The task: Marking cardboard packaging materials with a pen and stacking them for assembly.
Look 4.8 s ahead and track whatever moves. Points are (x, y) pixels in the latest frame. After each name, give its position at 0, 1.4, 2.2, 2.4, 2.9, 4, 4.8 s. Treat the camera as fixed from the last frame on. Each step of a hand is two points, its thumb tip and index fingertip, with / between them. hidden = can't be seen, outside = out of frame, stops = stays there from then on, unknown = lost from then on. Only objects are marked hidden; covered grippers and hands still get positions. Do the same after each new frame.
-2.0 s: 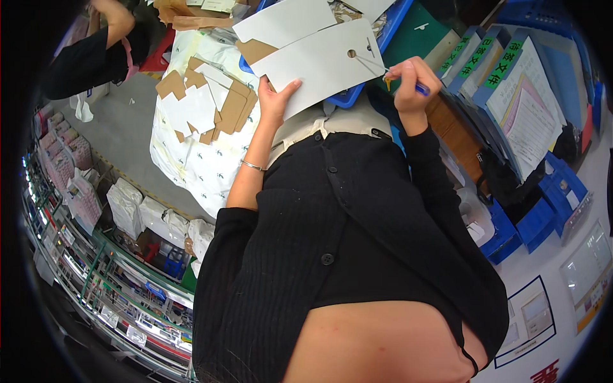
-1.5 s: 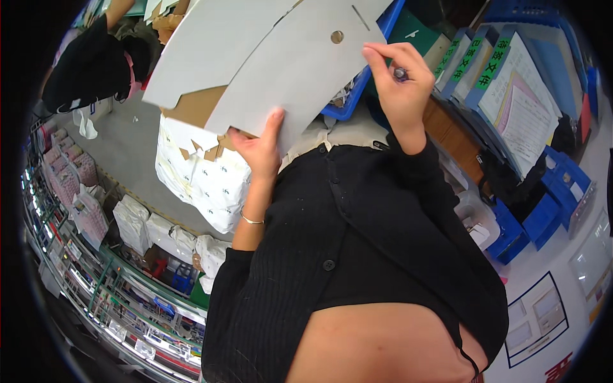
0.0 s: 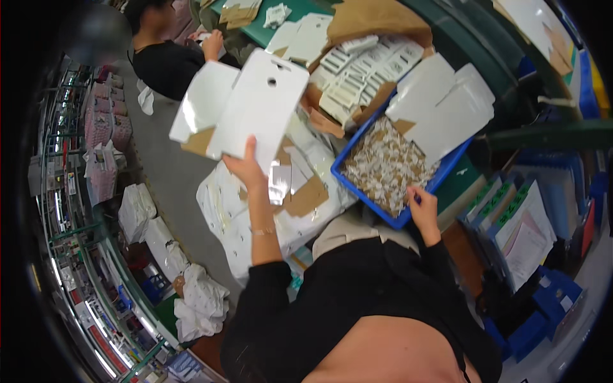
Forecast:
blue-handled metal poking tool: (415, 196) (437, 152) (441, 154) (441, 153) (456, 168) (485, 162) (445, 209)
bunch of white cardboard blanks: (239, 105) (293, 39) (293, 39) (293, 39) (293, 39) (293, 39) hidden
bunch of white cardboard blanks: (436, 113) (433, 112) (438, 119) (437, 119) (427, 142) (431, 128) (359, 182)
left hand: (250, 138)/(232, 139) (412, 106)/(406, 83) (419, 121)/(415, 96) (422, 118)/(420, 94) (397, 135)/(389, 122) (322, 93)/(349, 81) (348, 202)/(341, 199)
right hand: (409, 194)/(409, 190) (434, 150)/(442, 148) (438, 149)/(442, 144) (437, 147)/(443, 146) (445, 162)/(457, 149) (480, 148)/(475, 150) (457, 200)/(441, 202)

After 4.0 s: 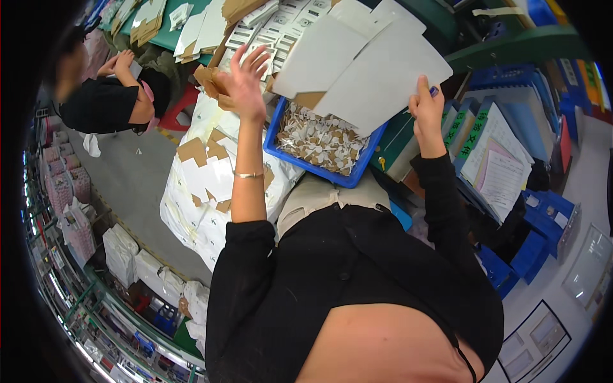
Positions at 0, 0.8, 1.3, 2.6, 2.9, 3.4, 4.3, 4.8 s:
blue-handled metal poking tool: (432, 94) (401, 154) (375, 161) (373, 150) (374, 143) (396, 161) (366, 154) (373, 145)
bunch of white cardboard blanks: (359, 72) (302, 147) (301, 149) (300, 148) (307, 143) (300, 147) (303, 142) (307, 137)
left hand: (227, 72)/(257, 50) (297, 171)/(291, 170) (298, 172)/(291, 170) (296, 166)/(287, 166) (304, 175)/(293, 172) (291, 175)/(286, 172) (302, 162)/(294, 160) (305, 163)/(295, 159)
right hand: (422, 81)/(418, 84) (412, 142)/(395, 147) (376, 149)/(373, 159) (368, 143)/(371, 151) (369, 137)/(369, 145) (401, 153)/(394, 160) (369, 145)/(366, 154) (376, 137)/(373, 146)

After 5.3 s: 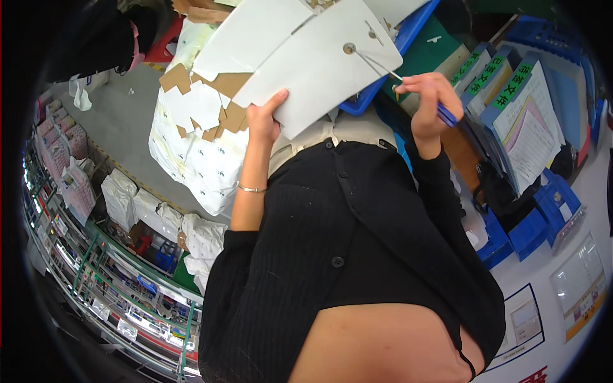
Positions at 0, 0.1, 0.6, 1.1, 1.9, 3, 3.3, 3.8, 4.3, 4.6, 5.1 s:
blue-handled metal poking tool: (410, 86) (404, 97) (414, 77) (409, 80) (439, 76) (455, 46) (426, 47) (425, 43) (450, 47) (408, 73) (414, 84)
bunch of white cardboard blanks: (297, 56) (275, 57) outside outside outside outside outside outside outside hidden hidden
bunch of white cardboard blanks: hidden hidden outside outside outside (396, 0) (368, 6) (369, 7) (357, 14) (337, 30) (305, 62)
left hand: (282, 95)/(275, 87) (265, 101)/(257, 95) outside outside outside outside outside outside (240, 53)/(294, 30) (332, 73)/(320, 63) (305, 90)/(293, 86)
right hand: (425, 82)/(411, 90) (424, 94)/(410, 99) (458, 94)/(432, 99) (443, 93)/(419, 94) (456, 66)/(439, 65) (448, 35)/(455, 27) (407, 40)/(410, 26) (412, 33)/(415, 30) (432, 30)/(427, 42) (394, 50)/(392, 60) (424, 79)/(409, 80)

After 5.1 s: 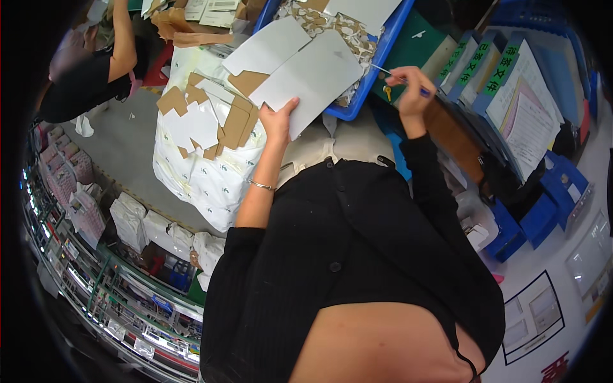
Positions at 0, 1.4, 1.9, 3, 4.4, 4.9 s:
blue-handled metal poking tool: (402, 80) (412, 89) (379, 83) (365, 73) (440, 127) (491, 109)
bunch of white cardboard blanks: (292, 72) (282, 71) (298, 73) (294, 66) (283, 53) (294, 59)
left hand: (296, 100)/(284, 97) (282, 107)/(269, 105) (296, 101)/(283, 99) (295, 100)/(282, 96) (285, 105)/(265, 94) (281, 114)/(268, 92)
right hand: (411, 75)/(396, 77) (418, 83)/(403, 88) (386, 79)/(375, 84) (368, 65)/(361, 73) (461, 149)/(441, 139) (469, 72)/(455, 56)

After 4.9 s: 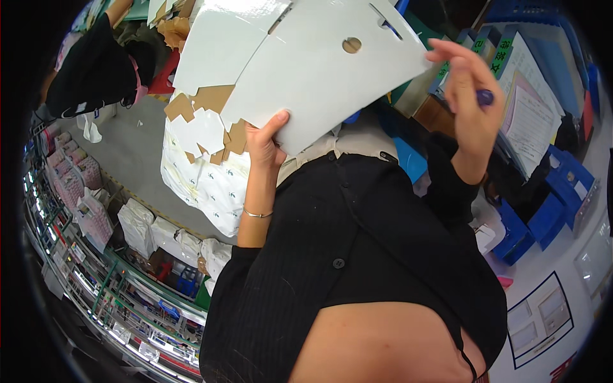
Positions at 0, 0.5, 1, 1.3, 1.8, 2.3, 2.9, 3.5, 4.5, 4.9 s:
blue-handled metal poking tool: (482, 97) (413, 110) (459, 143) (427, 151) (445, 181) (425, 164) hidden hidden (366, 34) (380, 34)
bunch of white cardboard blanks: (292, 62) (282, 60) (287, 81) (273, 104) (276, 100) (266, 149) (268, 41) outside outside outside
left hand: (282, 116)/(270, 96) (284, 119)/(263, 100) (281, 131)/(263, 111) (269, 132)/(254, 116) (273, 131)/(259, 113) (239, 123)/(234, 108) (248, 77)/(238, 70) outside/(158, 1) outside (325, 8)/outside
right hand: (456, 61)/(442, 48) (393, 74)/(408, 36) (390, 124)/(418, 55) (363, 140)/(416, 56) (375, 164)/(411, 128) (370, 166)/(377, 105) outside/(373, 11) (424, 53)/(406, 61) (358, 30)/(380, 28) (396, 20)/(412, 12)

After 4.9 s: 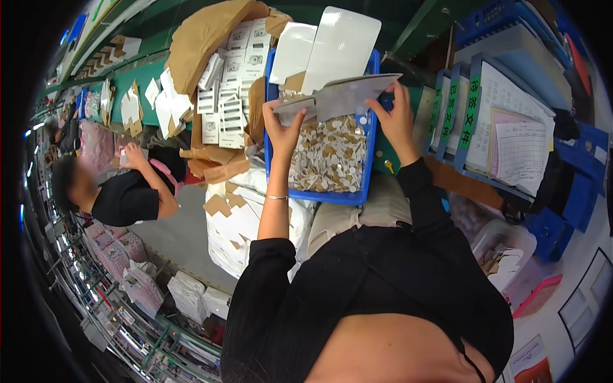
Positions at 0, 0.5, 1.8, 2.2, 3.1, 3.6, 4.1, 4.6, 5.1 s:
blue-handled metal poking tool: (365, 115) (381, 119) (390, 164) (383, 162) (380, 168) (391, 162) (395, 164) (399, 167) (403, 170)
bunch of white cardboard blanks: (333, 98) (327, 120) (314, 167) (316, 163) (320, 155) (320, 161) (234, 176) (162, 98) (170, 103)
left hand: (309, 113)/(284, 103) (262, 126)/(283, 116) (316, 193)/(308, 192) (320, 194)/(311, 192) (325, 190)/(316, 186) (322, 188)/(314, 185) (246, 214)/(237, 213) (171, 109)/(168, 120) (229, 42)/(210, 43)
right hand: (372, 103)/(385, 86) (363, 119)/(363, 111) (401, 158)/(388, 165) (382, 154)/(377, 160) (384, 160)/(377, 169) (394, 156)/(388, 163) (468, 168)/(439, 170) (454, 185)/(424, 189) (441, 178)/(409, 175)

